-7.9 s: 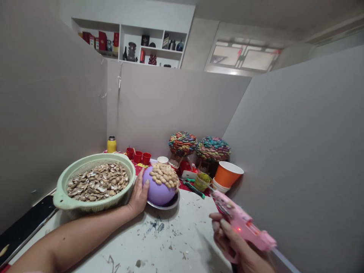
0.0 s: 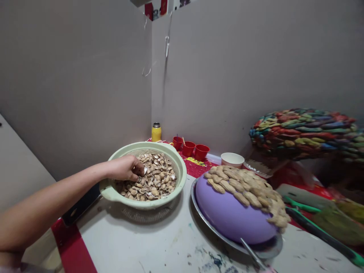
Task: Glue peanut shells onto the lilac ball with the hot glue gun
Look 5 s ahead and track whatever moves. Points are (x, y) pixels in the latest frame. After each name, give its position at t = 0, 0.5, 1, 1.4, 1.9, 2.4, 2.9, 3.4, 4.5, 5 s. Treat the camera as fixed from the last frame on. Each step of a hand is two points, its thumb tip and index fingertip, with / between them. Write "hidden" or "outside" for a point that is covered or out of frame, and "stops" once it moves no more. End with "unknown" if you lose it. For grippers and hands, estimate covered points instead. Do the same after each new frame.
peanut shell: hidden (142, 163) (238, 255) outside outside (224, 192) (223, 187) hidden hidden hidden
left hand: (138, 181)/(144, 179) (143, 170)/(143, 168) (251, 268)/(233, 242) outside outside/(283, 261) (227, 201)/(225, 199) (229, 198)/(230, 194) (231, 200)/(234, 201) (227, 201)/(235, 194) (233, 202)/(242, 202)

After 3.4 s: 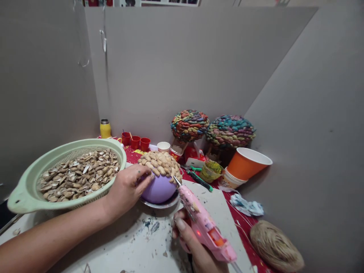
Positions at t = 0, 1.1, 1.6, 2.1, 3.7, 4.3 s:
pink hot glue gun: (204, 224) hidden hidden (206, 226) hidden (193, 230)
peanut shell: hidden hidden hidden (163, 209) (165, 233) (163, 231)
left hand: (150, 177)/(151, 176) (148, 178)/(152, 171) (150, 178)/(155, 176) (167, 198)/(160, 207) (169, 231)/(166, 226) (166, 233)/(163, 225)

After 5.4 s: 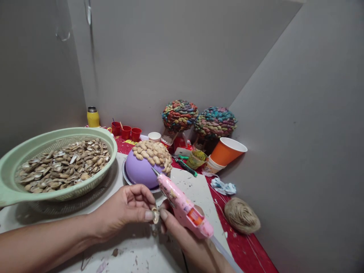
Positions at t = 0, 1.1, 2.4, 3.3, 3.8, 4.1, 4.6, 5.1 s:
pink hot glue gun: (183, 206) hidden (194, 228) (178, 230) stops
peanut shell: (155, 215) (154, 214) (153, 202) stops
left hand: (156, 217)/(151, 205) (155, 207)/(151, 210) (154, 203)/(152, 198) (149, 198)/(150, 195) (150, 200)/(150, 195) stops

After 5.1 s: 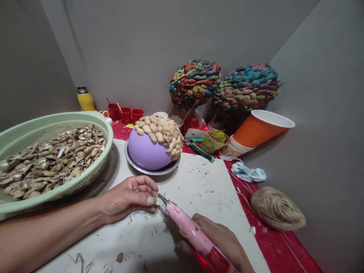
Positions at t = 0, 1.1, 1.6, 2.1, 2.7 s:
left hand: (158, 202)/(156, 192) (155, 200)/(156, 189) (156, 201)/(153, 192) (157, 200)/(151, 192) (157, 199)/(149, 190)

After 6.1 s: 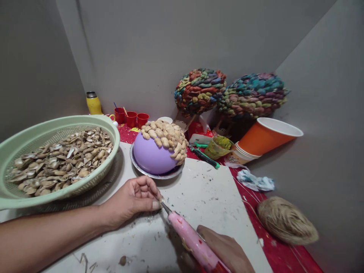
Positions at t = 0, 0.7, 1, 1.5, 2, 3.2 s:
pink hot glue gun: (195, 244) (196, 247) (196, 246) (204, 242) (203, 222) (219, 223)
peanut shell: (161, 202) (161, 198) (161, 197) (162, 199) (147, 200) (144, 138)
left hand: (163, 207)/(155, 195) (162, 202)/(153, 191) (161, 200)/(153, 190) (162, 201)/(154, 192) (151, 208)/(135, 191) (143, 145)/(140, 141)
right hand: (188, 248)/(196, 260) (188, 242)/(195, 260) (185, 241)/(201, 261) (193, 241)/(203, 260) (206, 226)/(211, 228) (166, 119)/(157, 122)

